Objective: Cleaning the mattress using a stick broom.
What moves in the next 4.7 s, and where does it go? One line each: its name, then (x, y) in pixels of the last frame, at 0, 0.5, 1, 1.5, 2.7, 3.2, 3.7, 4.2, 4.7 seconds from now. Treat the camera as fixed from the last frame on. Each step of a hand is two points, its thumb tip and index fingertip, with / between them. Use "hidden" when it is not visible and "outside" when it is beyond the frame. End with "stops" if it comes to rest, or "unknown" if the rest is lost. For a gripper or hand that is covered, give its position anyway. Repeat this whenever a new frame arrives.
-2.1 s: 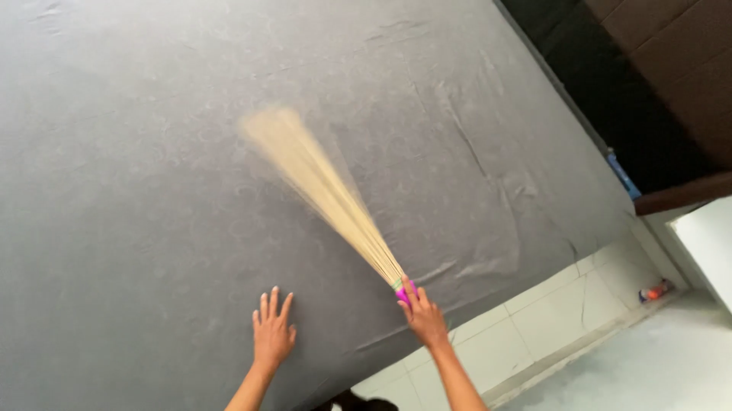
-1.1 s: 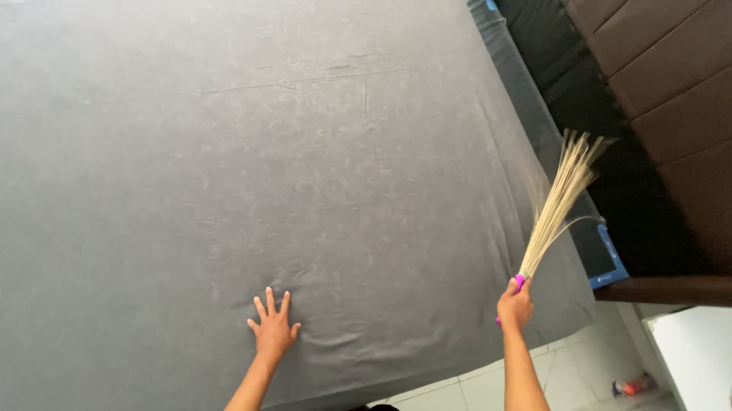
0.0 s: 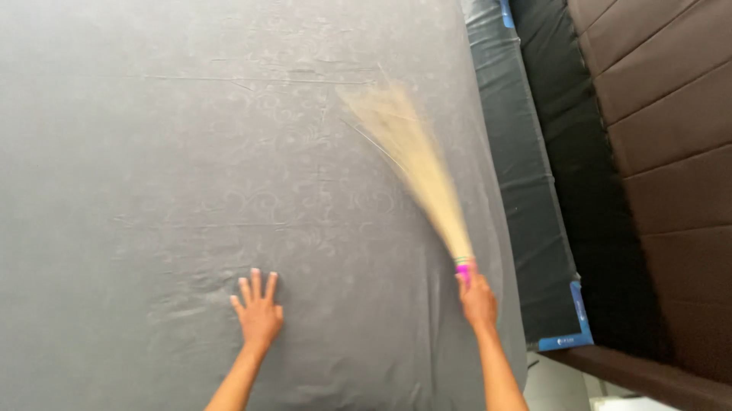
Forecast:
stick broom with pink handle: (435, 194) (334, 137) (498, 169) (528, 373) (590, 351) (548, 380) (543, 408) (437, 284) (269, 339)
left hand: (275, 307)/(265, 273) (292, 310)/(279, 275) (306, 329)/(292, 299) (307, 396)/(317, 362) outside/(321, 388) outside outside/(336, 408) outside outside
right hand: (463, 271)/(476, 255) (392, 216)/(395, 192) (482, 209)/(492, 204) (495, 409)/(512, 402) outside outside outside outside outside

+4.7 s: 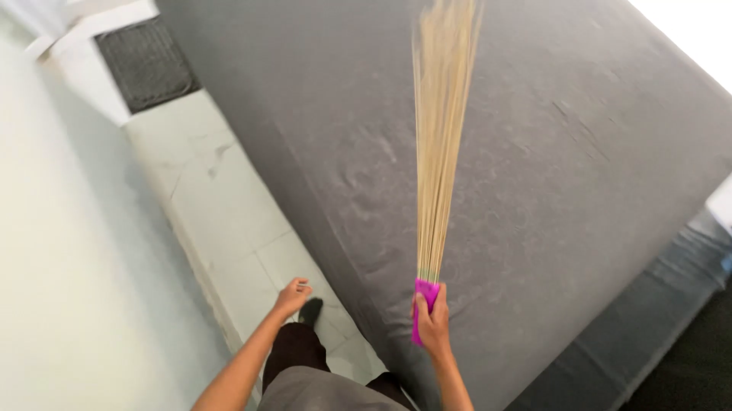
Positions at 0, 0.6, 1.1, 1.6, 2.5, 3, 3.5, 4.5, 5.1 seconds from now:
stick broom with pink handle: (436, 171) (387, 372) (421, 396) (353, 332) (523, 321) (545, 346) outside (579, 347) (681, 297)
grey patterned bed sheet: (469, 160) (469, 160) (469, 160) (469, 160) (471, 245) (461, 262) (469, 253) (386, 193) (386, 193)
left hand: (311, 287)/(307, 280) outside/(333, 408) outside outside outside outside outside (570, 332)/(579, 307) (555, 332)/(561, 302)
right hand: (420, 293)/(421, 290) outside/(425, 406) outside outside outside outside outside (533, 382)/(537, 377) (592, 318)/(599, 318)

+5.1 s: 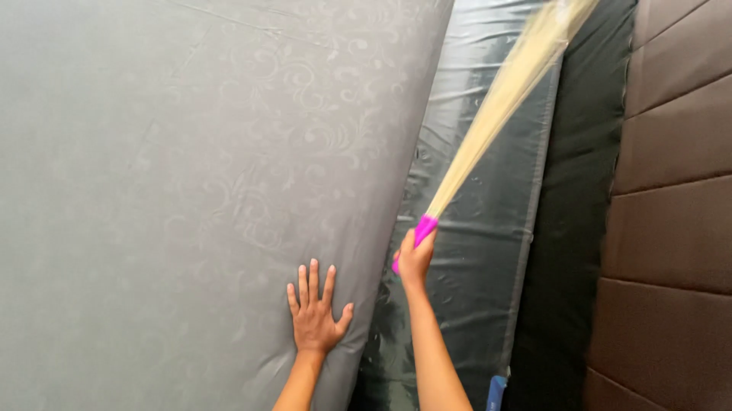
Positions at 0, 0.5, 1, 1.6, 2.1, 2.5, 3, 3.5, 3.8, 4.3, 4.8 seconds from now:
stick broom with pink handle: (483, 131) (472, 101) (454, 177) (427, 331) outside outside outside outside outside outside outside
left hand: (351, 304)/(330, 266) (349, 304)/(328, 267) (348, 305)/(327, 268) (331, 400)/(318, 364) outside outside outside outside outside outside outside
right hand: (409, 231)/(420, 221) (421, 182)/(431, 173) (403, 279)/(409, 270) outside outside outside outside outside outside outside outside

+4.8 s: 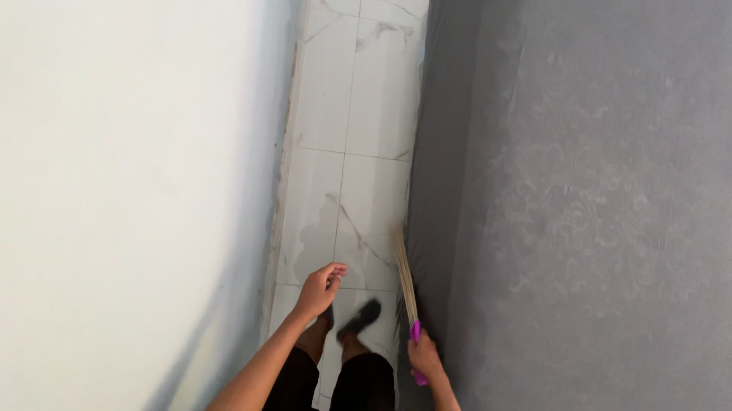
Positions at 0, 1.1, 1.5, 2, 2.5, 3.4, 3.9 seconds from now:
stick broom with pink handle: (411, 303) (453, 47) outside outside outside outside outside
left hand: (339, 274)/(345, 267) (391, 135)/(396, 129) (367, 100)/(371, 96) (349, 14)/(355, 12) outside outside outside
right hand: (411, 337)/(419, 327) (444, 154)/(453, 142) (433, 95)/(441, 81) (428, 37)/(437, 27) outside outside outside

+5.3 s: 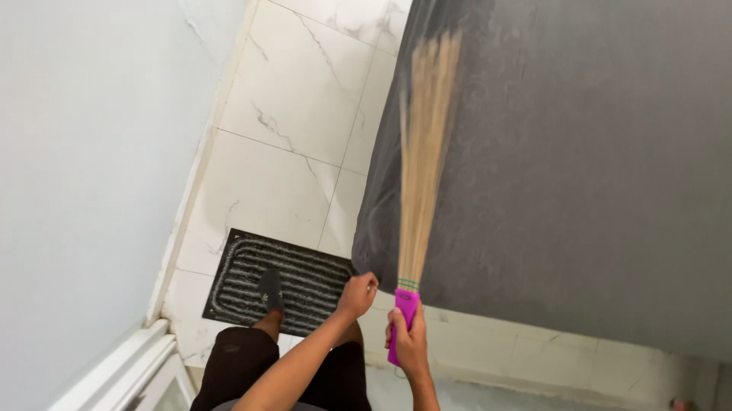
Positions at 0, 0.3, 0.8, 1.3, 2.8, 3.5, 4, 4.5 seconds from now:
stick broom with pink handle: (419, 200) (512, 211) (516, 233) (507, 236) (569, 158) stops
grey patterned bed sheet: (549, 160) (564, 192) (575, 216) (552, 213) (586, 228) (598, 219) (628, 215) (680, 256)
left hand: (377, 286)/(377, 286) (410, 274)/(400, 270) (432, 280)/(423, 284) (391, 295)/(383, 303) (456, 295)/(451, 292) (511, 289)/(501, 288) (596, 294)/(590, 290) (659, 332)/(654, 329)
right hand: (396, 309)/(398, 299) (437, 329)/(442, 319) (461, 345)/(464, 338) (465, 343)/(467, 334) (536, 302)/(538, 303) (558, 319)/(546, 328) (605, 317)/(596, 326) (651, 331)/(645, 341)

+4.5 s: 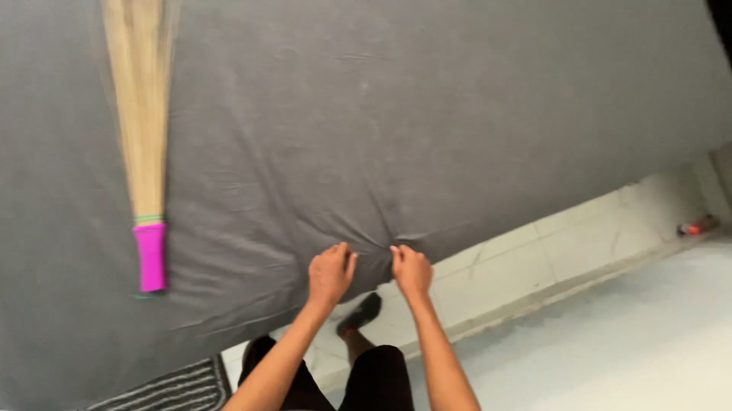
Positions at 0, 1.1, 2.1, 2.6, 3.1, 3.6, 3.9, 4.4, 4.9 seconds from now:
grey patterned bed sheet: (343, 148) (458, 50) (555, 15) (565, 19) (572, 26) (575, 66) (585, 80) (606, 68) (586, 76)
left hand: (356, 256)/(349, 256) (525, 159)/(518, 158) (648, 155)/(642, 152) (678, 116)/(673, 115) (696, 99)/(690, 99) (727, 85)/(717, 69) (726, 86)/(714, 70) (727, 88)/(717, 69) (731, 94)/(721, 73)
right hand: (393, 246)/(402, 258) (551, 186)/(560, 202) (690, 140)/(689, 154) (705, 128)/(701, 139) (720, 108)/(720, 118) (657, 139)/(649, 141) (660, 136)/(662, 139) (647, 74)/(637, 78) (642, 59)/(630, 72)

